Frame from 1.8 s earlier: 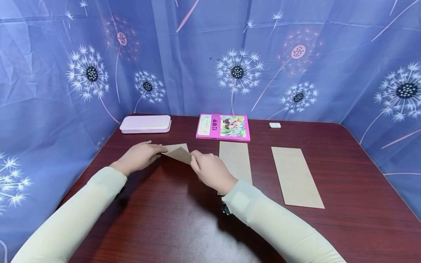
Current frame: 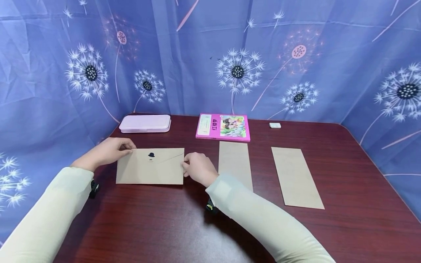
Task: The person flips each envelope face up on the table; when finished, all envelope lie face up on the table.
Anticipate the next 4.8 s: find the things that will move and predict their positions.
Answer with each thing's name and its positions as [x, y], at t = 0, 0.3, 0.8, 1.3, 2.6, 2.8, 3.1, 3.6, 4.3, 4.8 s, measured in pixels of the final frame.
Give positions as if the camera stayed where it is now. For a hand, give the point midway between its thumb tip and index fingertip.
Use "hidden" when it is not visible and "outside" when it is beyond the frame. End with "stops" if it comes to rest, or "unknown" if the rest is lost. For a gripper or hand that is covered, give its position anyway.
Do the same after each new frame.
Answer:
brown paper envelope: [151, 166] [146, 168] [143, 169] [143, 174] stops
brown paper envelope: [235, 168] [235, 168] [235, 168] [235, 168] [235, 168] [235, 168] [235, 168] [235, 169] [233, 161] [232, 152]
left hand: [135, 151] [132, 153] [132, 156] [134, 161] [214, 154] [214, 155] [215, 159] unknown
right hand: [183, 166] [182, 161] [179, 176] [176, 185] [223, 182] [227, 182] [228, 185] [229, 187] [231, 173] [247, 155]

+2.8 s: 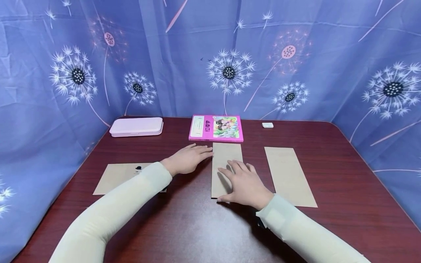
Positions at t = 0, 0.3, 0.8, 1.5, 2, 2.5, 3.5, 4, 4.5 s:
brown paper envelope: [228, 169] [228, 169] [228, 170] [226, 162] [224, 153] [227, 151] [214, 166] [211, 172] [211, 173]
right hand: [220, 184] [221, 186] [222, 189] [224, 175] [239, 156] [255, 143] [246, 152] [237, 165] [236, 168]

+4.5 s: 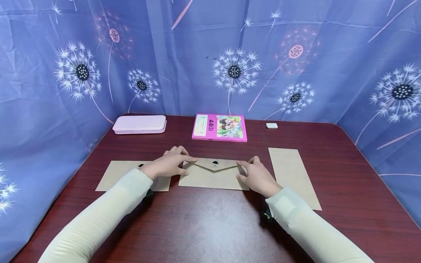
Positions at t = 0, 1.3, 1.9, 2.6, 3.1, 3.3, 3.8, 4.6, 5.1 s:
brown paper envelope: [293, 178] [293, 178] [293, 178] [288, 174] [288, 168] [287, 166] [287, 164] [308, 168] [305, 181]
left hand: [195, 167] [247, 150] [268, 158] [270, 157] [268, 161] [269, 161] [270, 159] [281, 148] [276, 162]
right hand: [240, 168] [276, 170] [280, 174] [281, 183] [284, 182] [288, 182] [296, 170] [328, 153] [321, 166]

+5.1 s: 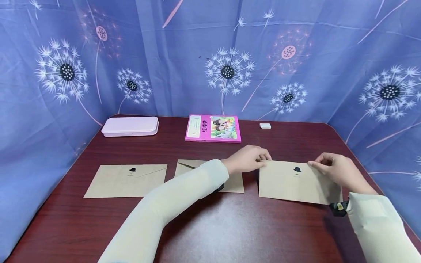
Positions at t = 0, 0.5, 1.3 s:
left hand: [271, 163] [269, 171] [267, 176]
right hand: [315, 166] [308, 173] [304, 181]

